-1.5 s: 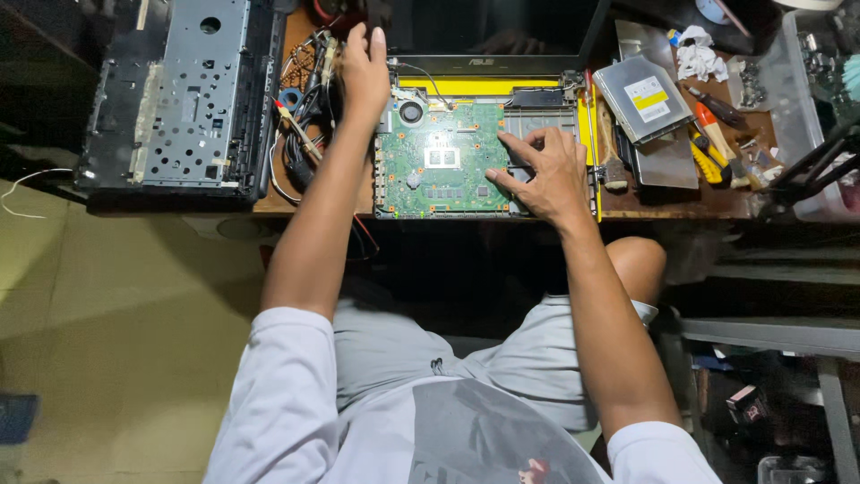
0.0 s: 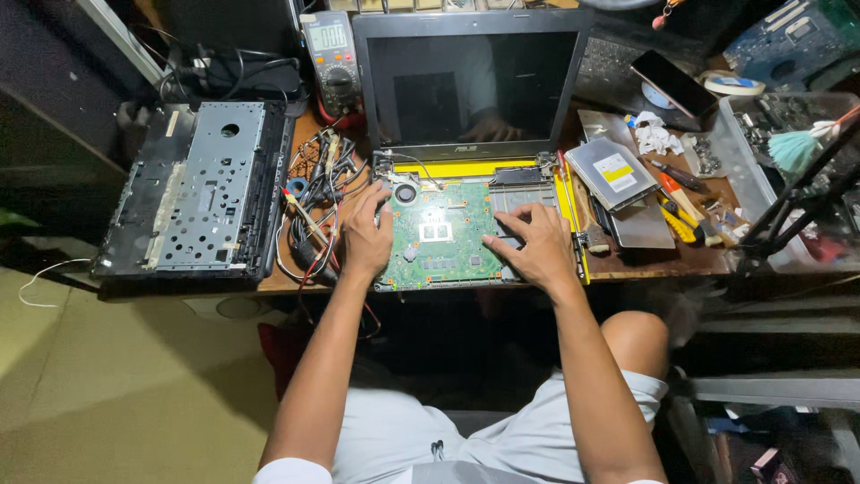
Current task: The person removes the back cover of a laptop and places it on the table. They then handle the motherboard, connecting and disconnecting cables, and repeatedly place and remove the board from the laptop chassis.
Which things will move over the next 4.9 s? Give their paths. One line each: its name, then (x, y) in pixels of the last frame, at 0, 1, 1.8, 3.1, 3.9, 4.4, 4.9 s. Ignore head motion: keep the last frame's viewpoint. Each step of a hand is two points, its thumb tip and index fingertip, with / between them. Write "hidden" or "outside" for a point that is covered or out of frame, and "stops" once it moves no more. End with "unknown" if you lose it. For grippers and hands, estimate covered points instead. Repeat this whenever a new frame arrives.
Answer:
right hand: (486, 240)/(495, 219) (476, 239)/(483, 210) (391, 261)/(413, 217) (392, 260)/(414, 218) (393, 260)/(414, 217) (391, 249)/(427, 205) (388, 247)/(427, 203)

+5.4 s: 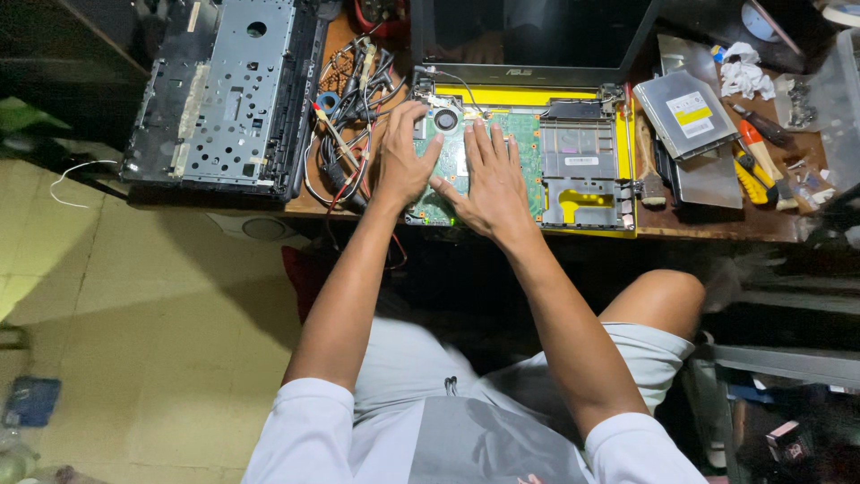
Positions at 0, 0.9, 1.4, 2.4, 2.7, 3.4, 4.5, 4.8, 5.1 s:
left hand: (437, 135)/(430, 111) (455, 141)/(415, 93) (456, 142)/(415, 93) (460, 142)/(415, 90) (461, 139)/(418, 91) (462, 147)/(421, 104) (454, 137)/(424, 106) stops
right hand: (426, 177)/(467, 132) (435, 179)/(469, 127) (434, 179)/(468, 129) (430, 178)/(468, 131) (434, 179)/(472, 130) (448, 187)/(475, 136) (524, 169)/(538, 127) stops

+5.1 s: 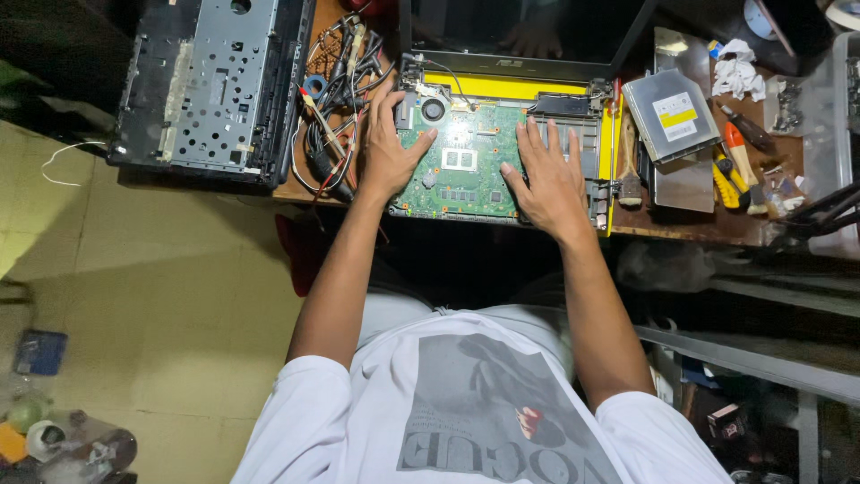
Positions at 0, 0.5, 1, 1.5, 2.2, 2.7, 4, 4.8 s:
left hand: (433, 129)/(406, 95) (433, 130)/(406, 95) (434, 129)/(405, 95) (433, 130)/(406, 96) (433, 130)/(405, 96) (449, 176)/(408, 98) (448, 170)/(409, 99) (446, 169)/(408, 99)

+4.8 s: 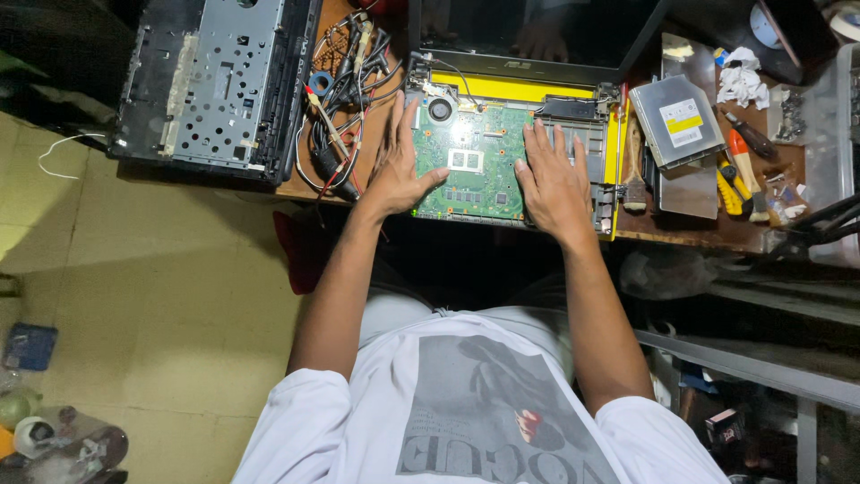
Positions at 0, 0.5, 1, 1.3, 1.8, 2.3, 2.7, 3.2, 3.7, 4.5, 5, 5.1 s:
right hand: (517, 160)/(525, 127) (517, 161)/(525, 128) (516, 160)/(526, 128) (517, 160)/(526, 127) (516, 160)/(526, 128) (517, 159)/(526, 127) (517, 160)/(526, 128) (516, 159)/(527, 127) (447, 159)/(460, 121) stops

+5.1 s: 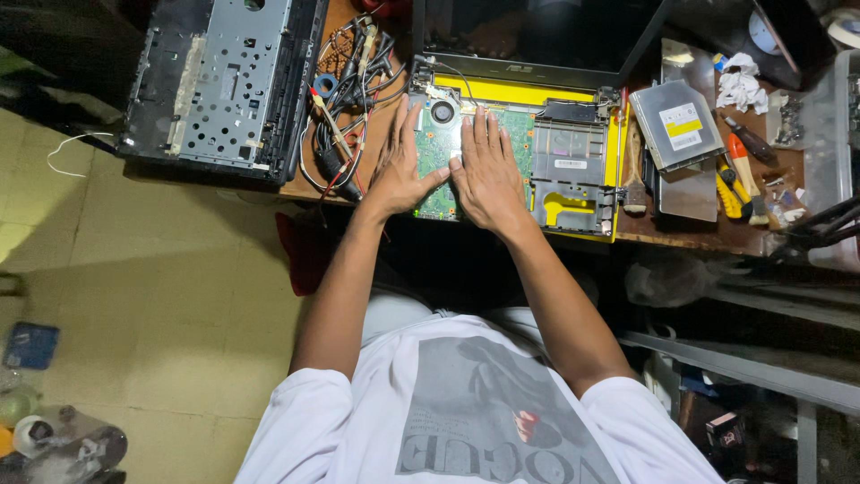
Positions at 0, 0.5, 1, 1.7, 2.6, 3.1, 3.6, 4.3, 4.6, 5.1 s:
left hand: (452, 169)/(420, 101) (453, 168)/(420, 101) (451, 169)/(419, 103) (451, 168)/(417, 102) (452, 167)/(416, 102) (452, 166)/(416, 101) (418, 72)/(415, 45) (438, 63)/(428, 65) (439, 69)/(431, 69) (406, 50)/outside
right hand: (451, 161)/(464, 120) (479, 175)/(514, 128) (495, 166)/(515, 128) (497, 165)/(514, 123) (497, 141)/(556, 90) stops

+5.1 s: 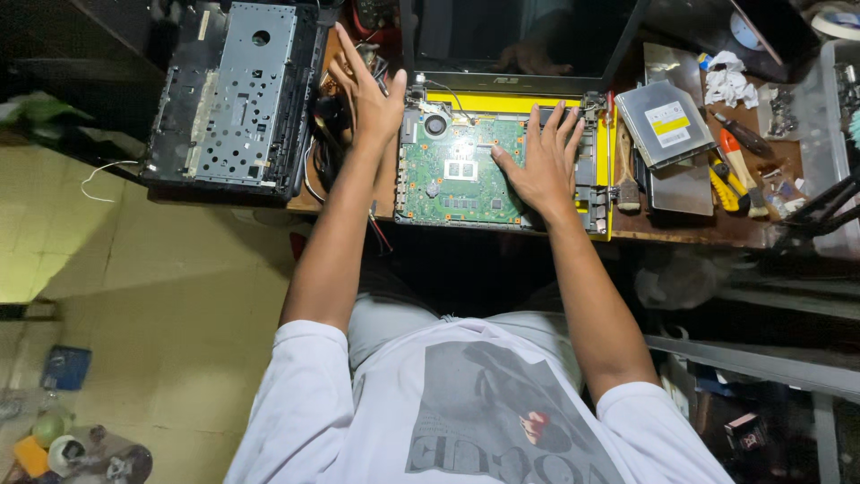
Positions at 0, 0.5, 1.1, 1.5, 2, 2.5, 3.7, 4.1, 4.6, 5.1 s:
thin black display cable: (450, 90) (450, 90) (426, 95) (426, 90) (441, 86) (444, 89) (449, 91) stops
left hand: (399, 73)/(334, 24) (403, 115)/(405, 94) (405, 117)/(404, 97) (403, 116)/(405, 98) (405, 121)/(415, 105) (410, 122)/(418, 108) (409, 124)/(426, 102) (412, 120)/(412, 93) (422, 114)/(427, 100) (415, 116)/(421, 108)
right hand: (491, 147)/(538, 104) (503, 139)/(510, 118) (422, 109)/(412, 100) (420, 109)/(408, 102) (454, 106)/(449, 100) (446, 118)/(449, 111) (451, 131)/(452, 123) (549, 134)/(544, 120) (550, 188)/(557, 178) (550, 193)/(555, 180)

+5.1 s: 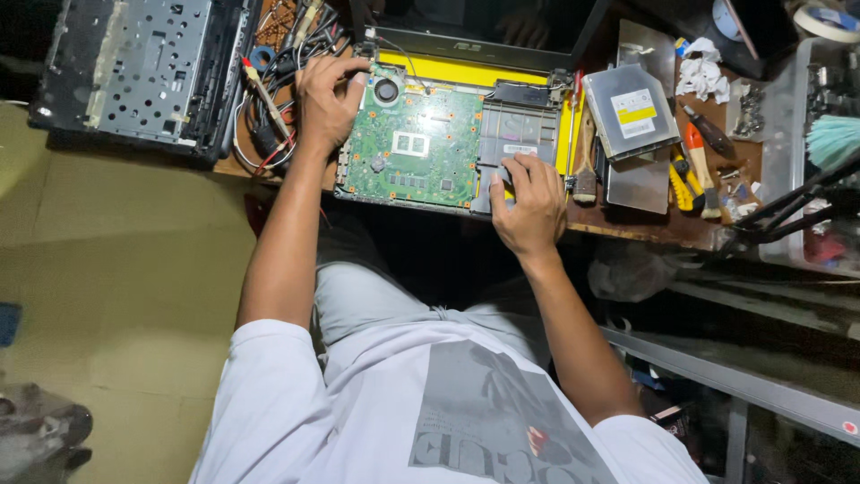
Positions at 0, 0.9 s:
left hand: (359, 76)/(367, 67) (390, 77)/(368, 67)

